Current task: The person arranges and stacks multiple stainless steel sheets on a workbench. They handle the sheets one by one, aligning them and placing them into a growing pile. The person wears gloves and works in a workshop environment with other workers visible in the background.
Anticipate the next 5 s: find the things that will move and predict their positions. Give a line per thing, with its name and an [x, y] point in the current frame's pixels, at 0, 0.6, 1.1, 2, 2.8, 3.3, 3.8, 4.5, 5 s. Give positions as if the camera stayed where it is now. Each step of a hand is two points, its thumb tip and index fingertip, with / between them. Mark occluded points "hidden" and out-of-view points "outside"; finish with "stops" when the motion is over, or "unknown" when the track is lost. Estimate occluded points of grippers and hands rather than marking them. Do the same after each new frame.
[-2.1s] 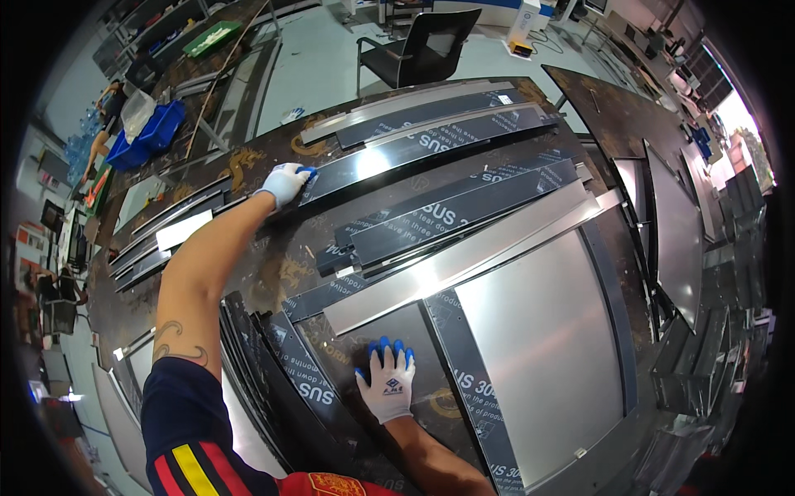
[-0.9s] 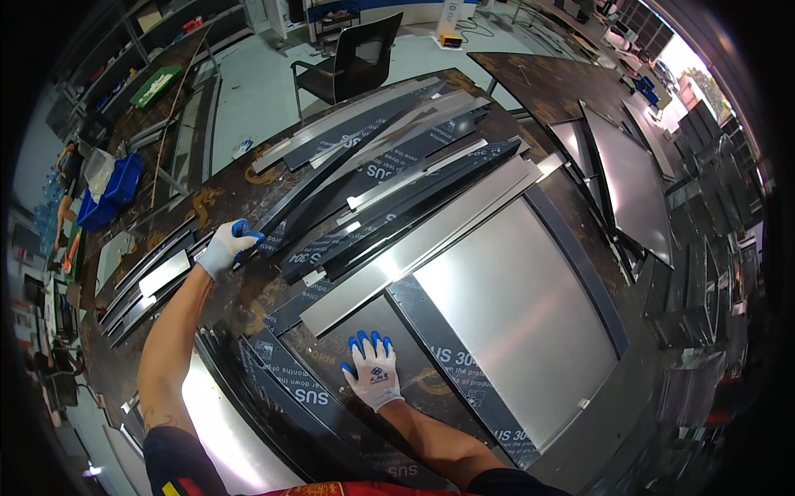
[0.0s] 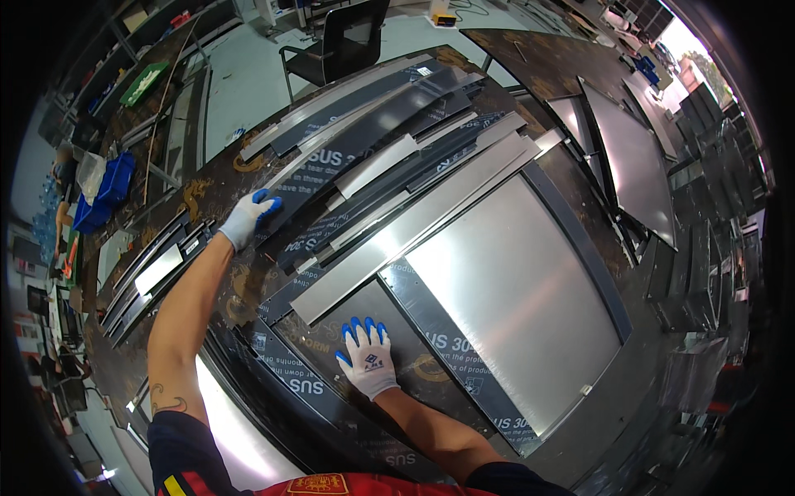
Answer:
long dark film-covered strip: [354, 136] [321, 141] [321, 141] [321, 141] [321, 141] hidden hidden hidden hidden
long steel strip with dark backing: [391, 186] [401, 183] [355, 139] [343, 135] stops
steel strip with plain dark face: hidden [400, 208] [400, 208] [397, 208] [383, 155] [383, 229] [254, 387] [265, 448] [275, 444]
left hand: [279, 201]/[278, 195] [316, 240]/[307, 221] [276, 200]/[276, 203] [325, 247]/[317, 217] [265, 197]/[270, 201] [284, 308]/[293, 303] [293, 490]/[295, 469] outside/[345, 495] outside/[336, 484]
right hand: [341, 355]/[348, 327] [340, 356]/[348, 328] [340, 356]/[347, 328] [341, 355]/[348, 328] [341, 355]/[347, 327] [339, 351]/[348, 323] [327, 372]/[321, 365] [320, 487]/[304, 467] [331, 483]/[324, 478]

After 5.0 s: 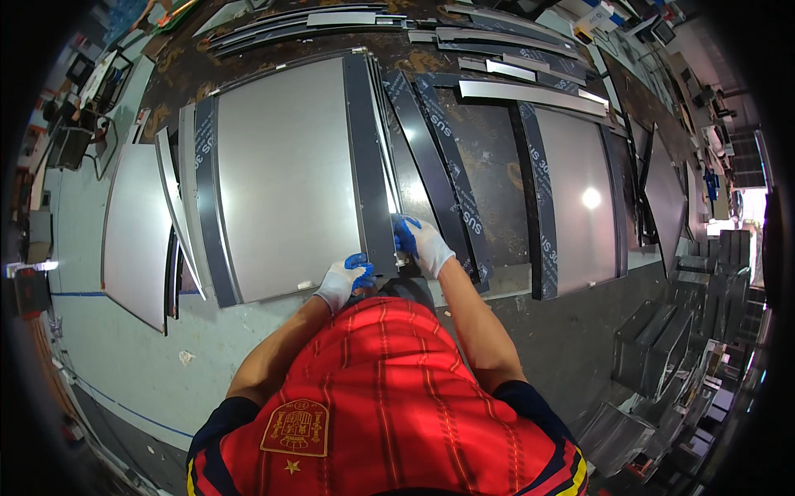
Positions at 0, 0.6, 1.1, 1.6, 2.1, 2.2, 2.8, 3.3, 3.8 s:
steel strip with plain dark face: [368, 164] [413, 158] stops
long shiny steel strip: [537, 95] [537, 95] [537, 95] [540, 97] [526, 59] stops
long film-backed steel strip: hidden hidden hidden hidden [526, 92] [526, 92] [520, 89] [516, 41] [516, 42]
left hand: [365, 266]/[366, 257] [351, 254]/[356, 245] [395, 161]/[389, 146] [472, 114]/[477, 83] [460, 56]/[468, 34] [471, 77]/[478, 60] [459, 90]/[456, 65] [467, 45]/[462, 27] [498, 95]/[505, 82]
right hand: [400, 218]/[389, 217] [435, 233]/[442, 221] [479, 199]/[489, 190] [462, 162]/[476, 148] [457, 166]/[470, 154] stops

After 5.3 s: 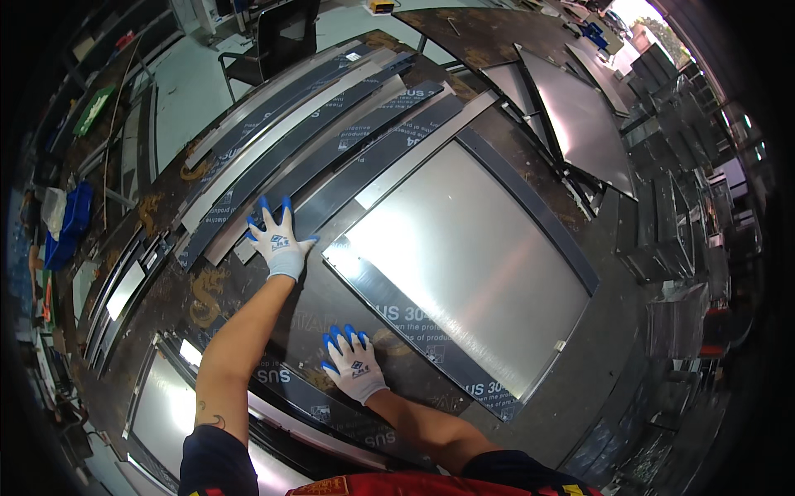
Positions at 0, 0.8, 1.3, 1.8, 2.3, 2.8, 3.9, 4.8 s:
steel strip with plain dark face: [286, 422] [286, 422] [286, 422] [297, 440] [303, 445] [295, 438] outside outside
steel strip with SUS film: [304, 399] [304, 399] [304, 399] [315, 409] [330, 398] [326, 382] hidden hidden
dark film-covered steel strip: hidden hidden hidden hidden hidden hidden [322, 393] [322, 431]
left hand: [310, 236]/[286, 202] [306, 298]/[282, 280] outside outside outside outside outside outside
right hand: [327, 366]/[329, 338] [338, 353]/[341, 322] [340, 370]/[347, 339] [383, 419]/[395, 389] [403, 403]/[415, 367] [407, 385]/[413, 363] [396, 412]/[397, 388] [410, 441]/[396, 416]

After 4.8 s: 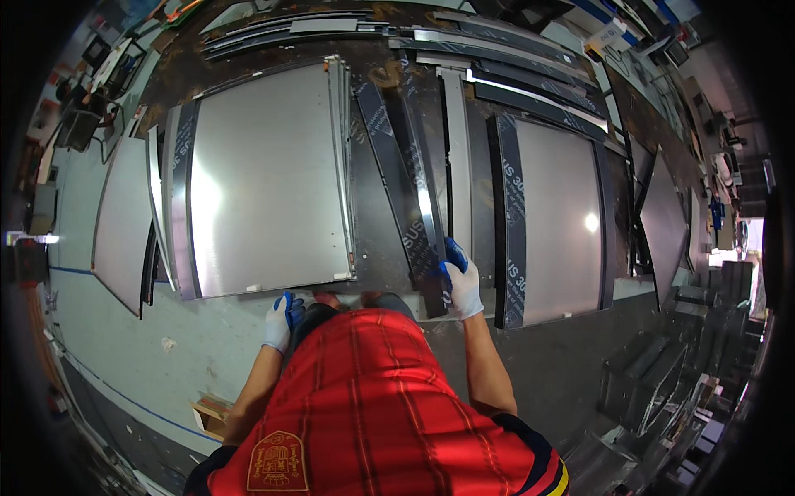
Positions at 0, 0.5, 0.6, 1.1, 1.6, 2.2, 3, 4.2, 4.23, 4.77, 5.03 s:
dark film-covered steel strip: [420, 180] [437, 193] [436, 194] [435, 192] [456, 173] [450, 181] stops
dark steel strip with SUS lettering: [391, 180] [391, 180] [391, 180] [391, 180] [391, 180] [408, 167] [466, 174] stops
dark steel strip marked SUS 30: hidden [421, 183] [421, 183] [421, 183] [421, 183] [419, 186] [417, 189] [309, 188] [309, 189] [310, 186] [320, 184]
left hand: [283, 294]/[292, 295] [310, 284]/[320, 288] [308, 283]/[319, 288] [312, 289]/[322, 289] [305, 293]/[313, 293] [303, 296]/[311, 296] [304, 298]/[311, 299] [335, 275]/[333, 256] [334, 276]/[331, 255] [324, 252]/[345, 256] [329, 269]/[335, 266]
right hand: [444, 264]/[447, 241] [451, 239]/[447, 230] [453, 237]/[445, 231] [454, 242]/[449, 247] [486, 239]/[502, 231] [428, 254]/[449, 225] [411, 277]/[438, 246] [347, 248]/[349, 233] [347, 249]/[348, 236] [358, 258]/[352, 254] [357, 269]/[356, 276]

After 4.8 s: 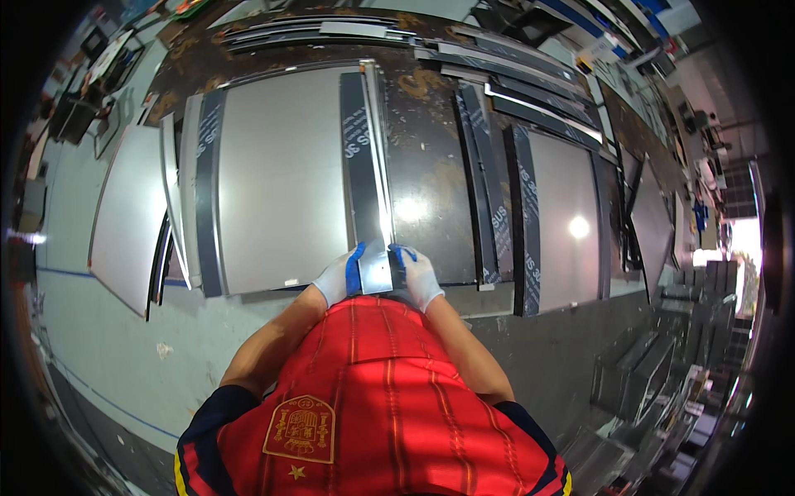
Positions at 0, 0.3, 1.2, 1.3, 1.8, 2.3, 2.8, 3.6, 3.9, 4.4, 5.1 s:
large steel panel with film-covered edge: [283, 184] [283, 184] [283, 184] [283, 184] [290, 185] [303, 184] [309, 191] [311, 181] [306, 176] stops
dark steel strip marked SUS 30: [363, 180] [369, 179] [424, 177] [424, 177] [424, 177] [424, 177] [424, 177] [424, 165] [431, 175] [434, 182] [418, 159]
left hand: [362, 247]/[379, 252] [366, 264]/[368, 261] [232, 283]/[219, 279] [225, 282]/[209, 279] [230, 280]/[217, 282] [218, 283]/[216, 282] [222, 289]/[217, 286] [218, 283]/[217, 282] [222, 281]/[206, 279] [287, 271]/[268, 244] [288, 265]/[267, 240]
right hand: [397, 252]/[388, 249] [394, 263]/[390, 271] [411, 244]/[425, 231] [403, 243]/[417, 230] [412, 243]/[417, 240] [411, 255]/[419, 257] [410, 274]/[416, 278] [425, 262]/[456, 252] [432, 269]/[457, 263] [436, 280]/[457, 272] [426, 248]/[453, 242]

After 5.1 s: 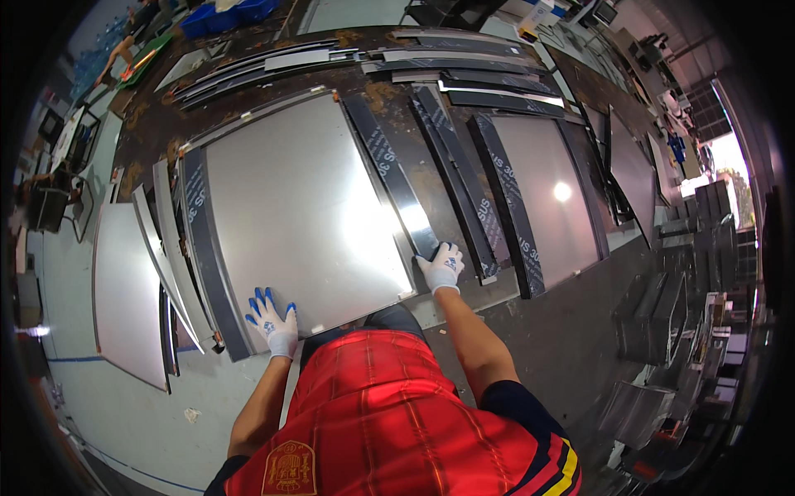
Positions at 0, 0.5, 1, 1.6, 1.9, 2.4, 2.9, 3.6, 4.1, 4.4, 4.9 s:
dark film-covered steel strip: [453, 184] [453, 184] [453, 184] [453, 184] [443, 179] [458, 178] [402, 209] [319, 194] [331, 193] [330, 150] [394, 182]
dark steel strip with SUS lettering: [466, 171] [458, 158] [401, 165] [411, 177] [411, 177] [411, 177] [411, 177] [411, 177] [411, 177] [411, 177] hidden
dark steel strip marked SUS 30: [391, 176] [407, 184] [407, 184] [407, 184] [407, 184] [407, 184] [407, 184] [407, 184] [407, 184] [407, 184] hidden
left hand: [291, 308]/[265, 289] [299, 268]/[262, 263] [299, 259]/[259, 258] [295, 261]/[257, 260] [293, 262]/[256, 263] [291, 260]/[254, 260] [329, 221]/[329, 177] [316, 233]/[310, 236] [325, 221]/[325, 221] [337, 189]/[330, 189] [395, 215]/[387, 213]
right hand: [421, 258]/[445, 245] [467, 226]/[492, 215] [412, 248]/[435, 235] [471, 226]/[474, 215] [456, 242]/[467, 229] [469, 223]/[464, 224] [465, 225]/[454, 218] [428, 226]/[426, 212] [462, 232]/[481, 215] [459, 243]/[481, 223] [488, 241]/[487, 246]

